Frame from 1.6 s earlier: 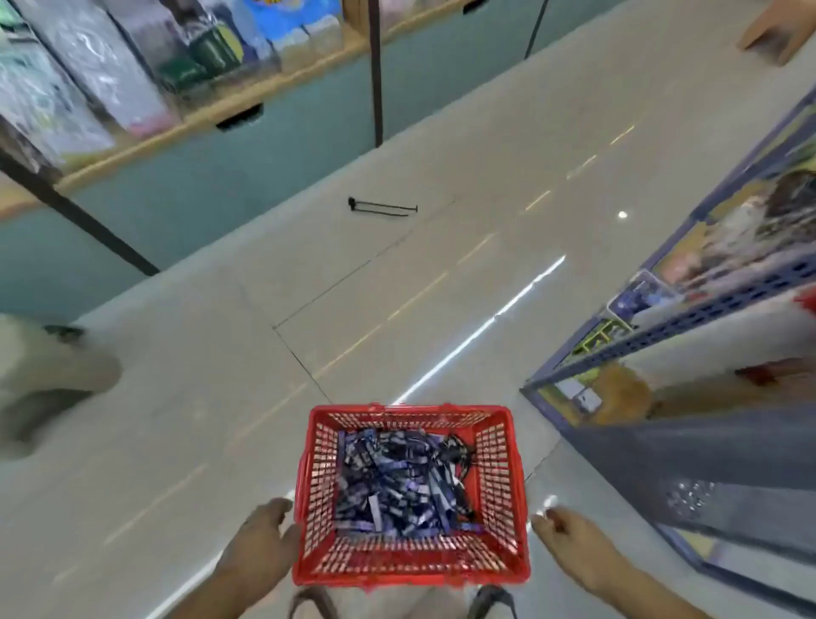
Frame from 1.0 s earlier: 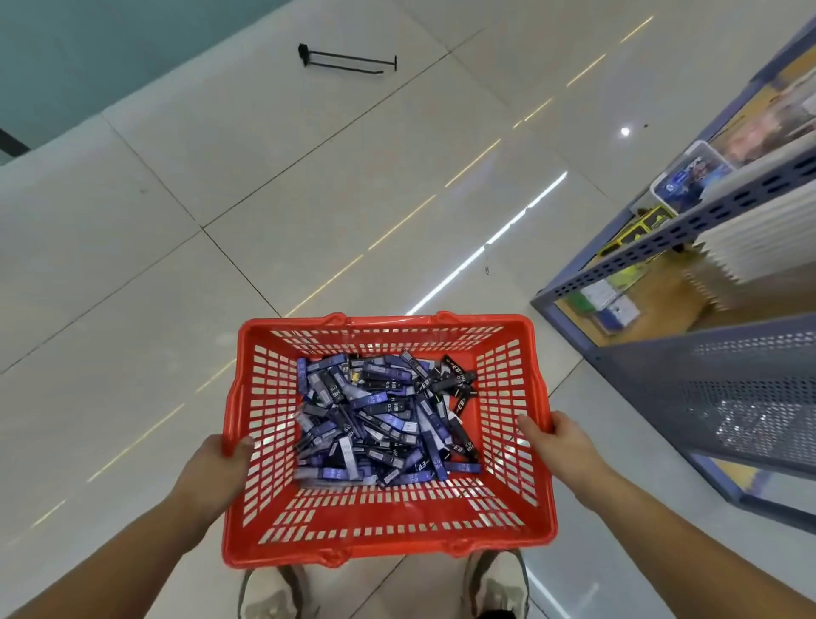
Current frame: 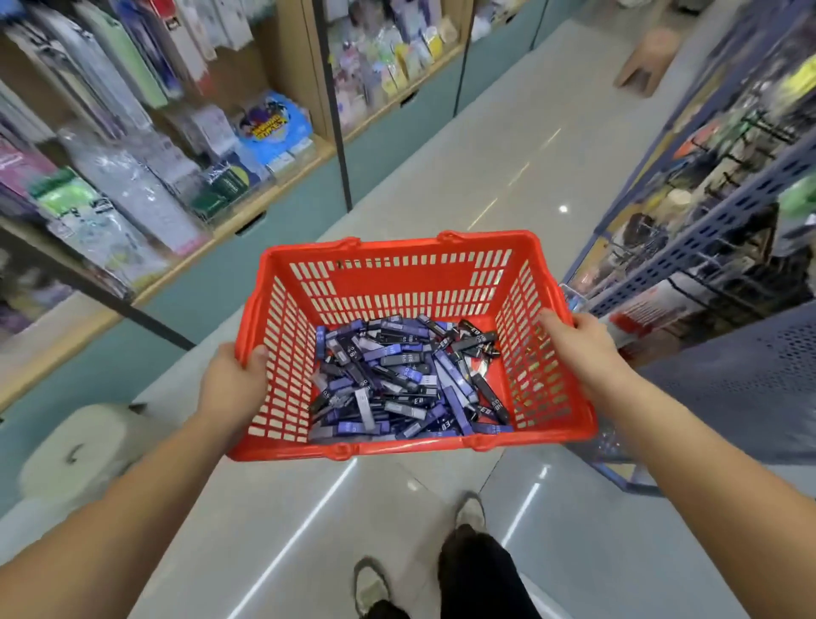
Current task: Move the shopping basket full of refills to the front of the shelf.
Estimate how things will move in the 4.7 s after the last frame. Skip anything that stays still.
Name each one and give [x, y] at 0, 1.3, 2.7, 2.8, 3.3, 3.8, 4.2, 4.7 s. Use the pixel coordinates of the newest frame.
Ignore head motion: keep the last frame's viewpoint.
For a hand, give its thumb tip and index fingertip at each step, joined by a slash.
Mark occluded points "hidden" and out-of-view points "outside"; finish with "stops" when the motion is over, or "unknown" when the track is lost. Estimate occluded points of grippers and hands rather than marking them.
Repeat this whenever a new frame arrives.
red shopping basket: [408, 351] [492, 35] outside outside outside outside outside outside
left hand: [261, 340]/[253, 351] [406, 4]/[399, 16] outside outside outside outside outside outside
right hand: [545, 309]/[543, 324] [583, 23]/[580, 41] outside outside outside outside outside outside

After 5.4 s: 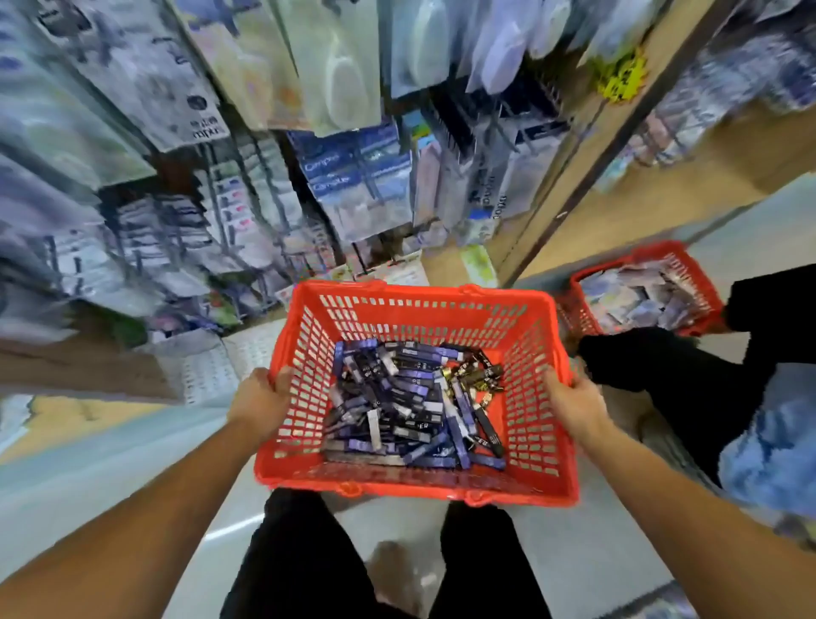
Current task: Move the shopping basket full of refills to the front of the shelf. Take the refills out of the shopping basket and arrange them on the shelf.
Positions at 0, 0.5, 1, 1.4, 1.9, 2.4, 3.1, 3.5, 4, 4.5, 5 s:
red shopping basket: [418, 393] [353, 444] [347, 445] [344, 441] [354, 439] stops
clear refill case with white cap: hidden hidden hidden hidden hidden hidden hidden hidden hidden [335, 423] [293, 417]
left hand: [286, 366]/[270, 383] [252, 442]/[250, 471] [273, 452]/[275, 470] [279, 458]/[268, 463] [315, 446]/[312, 428] [322, 438]/[318, 422] [321, 440]/[316, 424] [321, 437]/[321, 427] [324, 421]/[330, 421] [338, 436]/[336, 432] [291, 430]/[295, 424]
right hand: [544, 366]/[543, 384] [424, 389]/[430, 407] [398, 401]/[404, 411] [386, 412]/[403, 409] [336, 437]/[341, 412] [334, 442]/[331, 400] [339, 438]/[344, 409] [346, 425]/[352, 405] [325, 429]/[337, 414] [333, 414]/[341, 409] [336, 438]/[335, 429]

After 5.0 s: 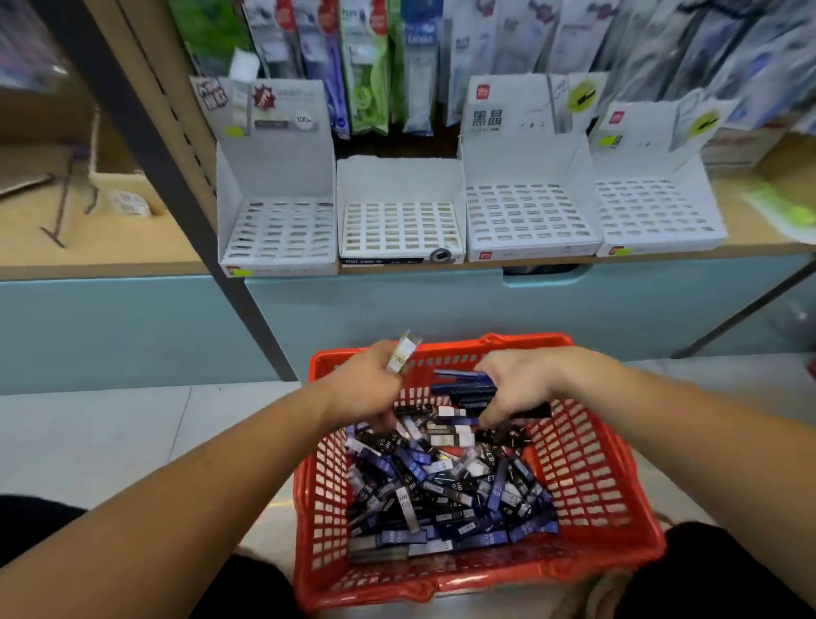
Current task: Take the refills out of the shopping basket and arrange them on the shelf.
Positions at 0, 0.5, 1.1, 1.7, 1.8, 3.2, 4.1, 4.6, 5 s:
bunch of pencil lead refills: [474, 392] [504, 400] [490, 384] [469, 355] [469, 351] [489, 231] [509, 204] [501, 206] [503, 208]
black HB refill case: hidden hidden hidden [492, 353] [492, 348] [574, 231] [573, 159] [570, 166] [574, 172]
black rounded refill case: hidden hidden hidden hidden hidden [505, 247] [525, 224] [515, 226] [516, 228]
clear refill case with white cap: [403, 354] [475, 350] hidden hidden hidden hidden hidden hidden hidden
left hand: [392, 379]/[402, 371] [498, 355]/[498, 379] [500, 454]/[505, 434] [502, 397]/[503, 389] [515, 379]/[508, 374] [527, 247]/[511, 256] [541, 222]/[528, 217] [538, 224]/[520, 223] [541, 225]/[519, 228]
right hand: [481, 427]/[478, 409] [500, 445]/[498, 428] [494, 435]/[441, 349] [452, 260]/[431, 314] [458, 247]/[427, 303] [575, 215]/[585, 215] [586, 147]/[577, 138] [575, 147]/[575, 144] [586, 158]/[582, 156]

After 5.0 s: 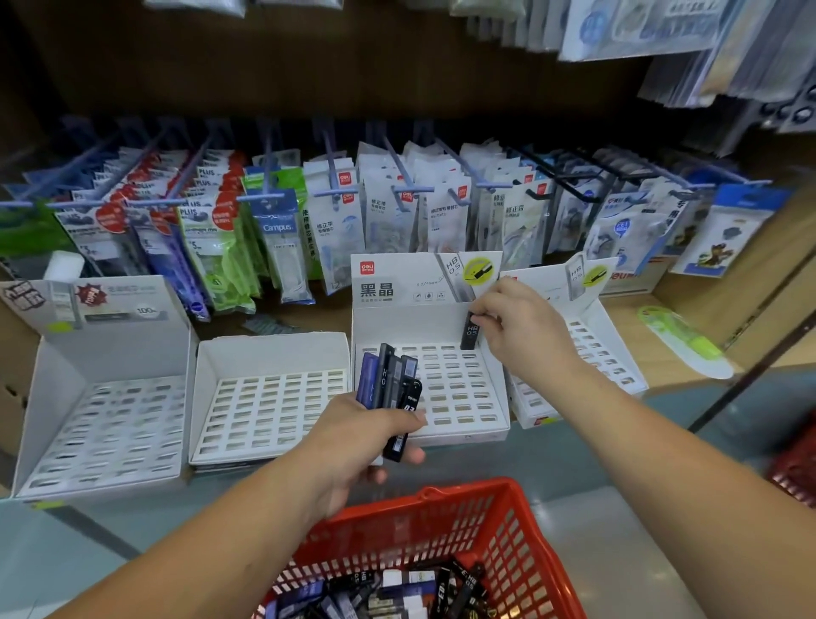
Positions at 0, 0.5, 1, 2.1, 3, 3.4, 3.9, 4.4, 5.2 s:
bunch of pencil lead refills: [388, 389] [386, 387] [377, 375] [348, 345] [388, 355] [386, 354] [405, 336] [430, 339] [257, 363]
black HB refill case: [471, 331] [470, 312] stops
black HB refill case: hidden hidden [404, 369] [439, 350] [476, 323] [476, 329] [475, 325] stops
black rounded refill case: [404, 412] [405, 407] [409, 400] [373, 352] [433, 359] [436, 362] [463, 348] [501, 335] [370, 345]
black labelled refill case: hidden hidden hidden hidden [419, 354] [421, 350] [447, 329] [469, 335] [319, 373]
left hand: [429, 412]/[411, 407] [431, 410]/[419, 400] [430, 412]/[428, 395] [394, 363]/[386, 354] [432, 383]/[427, 374] [426, 376]/[425, 369] [456, 356]/[455, 349] [475, 358]/[482, 368] [311, 370]/[310, 376]
right hand: [479, 318]/[475, 315] [491, 347]/[497, 369] [395, 346]/[395, 343] [432, 349]/[430, 335] [487, 315]/[484, 297] [483, 316]/[479, 310] [470, 324]/[465, 321] [518, 330]/[503, 311] [350, 322]/[343, 322]

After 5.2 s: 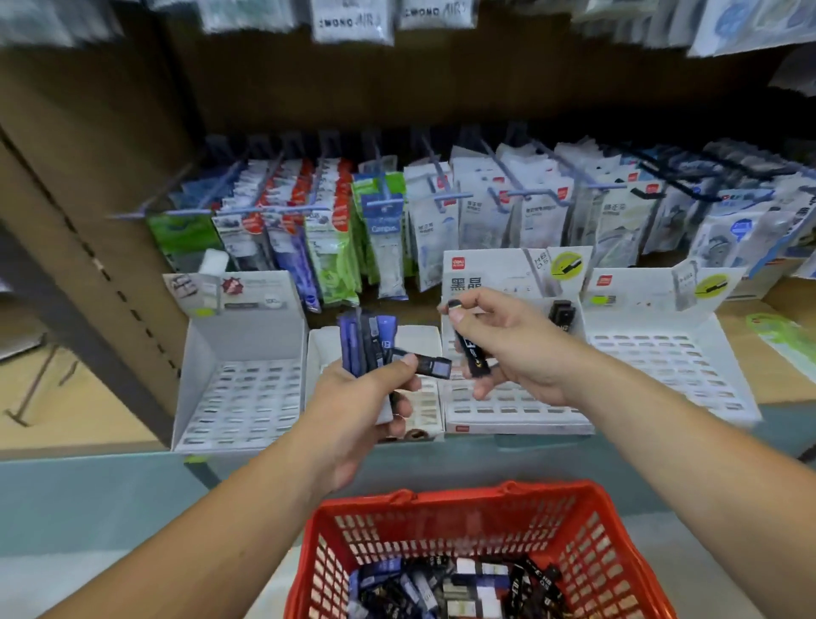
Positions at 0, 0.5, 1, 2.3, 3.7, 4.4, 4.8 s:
bunch of pencil lead refills: [369, 351] [321, 343] [321, 342] [341, 373] [501, 375] stops
black rounded refill case: [469, 340] [416, 316] [387, 333] [416, 342] [425, 342] stops
black labelled refill case: [422, 364] [368, 352] [373, 350] [385, 372] [633, 301] [590, 321] [588, 318]
black labelled refill case: hidden hidden hidden hidden [512, 411] [534, 388] [534, 384]
blue HB refill case: hidden hidden hidden [352, 355] [517, 350] stops
left hand: [415, 360]/[414, 366] [361, 356]/[368, 358] [363, 355]/[364, 351] [378, 380]/[371, 377] [546, 357]/[533, 384] [550, 383]/[550, 389] [548, 381]/[547, 384]
right hand: [451, 318]/[442, 318] [418, 330]/[412, 321] [402, 331]/[393, 327] [416, 334]/[420, 325] [638, 298]/[642, 291] [598, 316]/[585, 307] [600, 311]/[588, 306]

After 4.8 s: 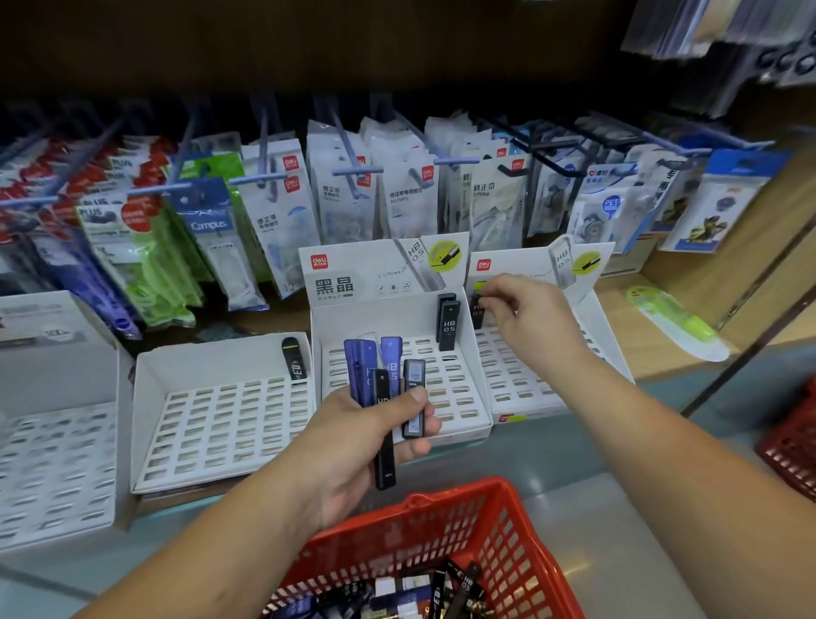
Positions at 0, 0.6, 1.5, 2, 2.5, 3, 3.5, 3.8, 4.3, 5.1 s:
bunch of pencil lead refills: [379, 389] [381, 369] [377, 380] [374, 367] [356, 380] [345, 384] [348, 385] [348, 385] [336, 368] outside
black labelled refill case: [413, 397] [442, 366] [488, 322] hidden hidden hidden hidden hidden hidden [393, 361]
blue HB refill case: [391, 360] [411, 339] [428, 360] [427, 338] [428, 321] [425, 324] [424, 328] [419, 328] [424, 319] [424, 319]
clear refill case with white cap: hidden hidden hidden hidden [373, 373] [381, 375] [384, 375] [384, 375] [390, 352] [142, 419]
left hand: [426, 392]/[429, 394] [431, 366]/[435, 356] [419, 384]/[424, 374] [423, 361]/[426, 350] [394, 370]/[392, 376] [392, 391]/[394, 383] [396, 395]/[396, 386] [395, 393]/[396, 384] [388, 369]/[385, 355] [41, 450]/[47, 493]
right hand: [488, 301]/[477, 297] [448, 350]/[429, 331] [494, 311]/[481, 303] [433, 312]/[433, 313] [429, 293]/[422, 295] [426, 300]/[418, 300] [419, 301]/[412, 300] [416, 301]/[409, 299] [414, 312]/[402, 292] [136, 447]/[114, 365]

